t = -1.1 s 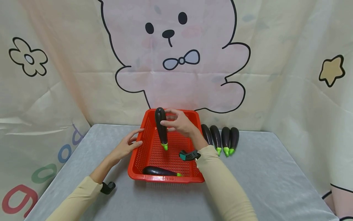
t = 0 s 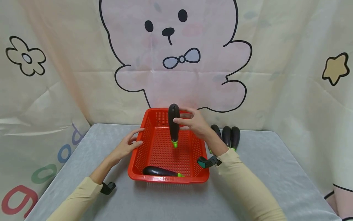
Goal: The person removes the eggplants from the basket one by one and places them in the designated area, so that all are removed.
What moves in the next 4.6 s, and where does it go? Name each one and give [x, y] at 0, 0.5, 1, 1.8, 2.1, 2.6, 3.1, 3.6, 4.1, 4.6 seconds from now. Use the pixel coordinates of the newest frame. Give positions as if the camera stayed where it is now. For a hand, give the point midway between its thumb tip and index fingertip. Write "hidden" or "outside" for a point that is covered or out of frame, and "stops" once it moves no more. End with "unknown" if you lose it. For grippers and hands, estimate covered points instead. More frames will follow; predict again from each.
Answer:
dark purple eggplant with green stem: [174, 125] [186, 124] [199, 125] [215, 131] [219, 135] [241, 138] [249, 145] [250, 145] [251, 145] [248, 142]
right hand: [178, 115] [192, 114] [207, 114] [228, 121] [235, 125] [248, 131] [254, 135] stops

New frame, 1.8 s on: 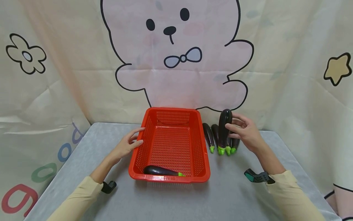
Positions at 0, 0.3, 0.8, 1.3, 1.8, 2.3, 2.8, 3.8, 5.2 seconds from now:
dark purple eggplant with green stem: [224, 131] [230, 134] [253, 138] [257, 145] [256, 145] [255, 144] [252, 142] [246, 140] [246, 140]
right hand: [229, 121] [236, 125] [249, 130] [255, 135] [256, 135] [257, 134] [255, 133] [258, 136] [228, 128]

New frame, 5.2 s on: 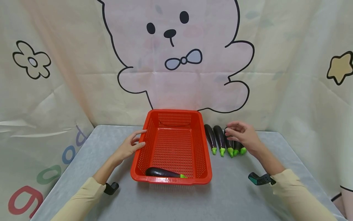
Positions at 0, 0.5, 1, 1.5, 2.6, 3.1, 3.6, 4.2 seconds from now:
right hand: [230, 129] [218, 136] [204, 143] [188, 152] [169, 159] [165, 163] [162, 165] [159, 168]

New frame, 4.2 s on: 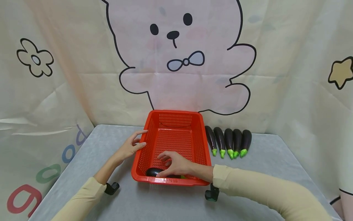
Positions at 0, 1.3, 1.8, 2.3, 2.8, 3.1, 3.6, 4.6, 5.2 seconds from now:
dark purple eggplant with green stem: [162, 174] [165, 171] [169, 164] [173, 157] [180, 151] [188, 148] [198, 141] [215, 140] [223, 145]
right hand: [159, 168] [156, 167] [161, 159] [168, 150] [178, 143] [187, 139] [200, 130] [216, 130] [223, 135]

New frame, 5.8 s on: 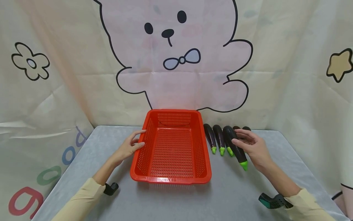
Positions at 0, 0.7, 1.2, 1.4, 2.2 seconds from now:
dark purple eggplant with green stem: [236, 146] [248, 147] [256, 147] [259, 147] [263, 144]
right hand: [237, 137] [250, 137] [259, 136] [261, 136] [266, 133]

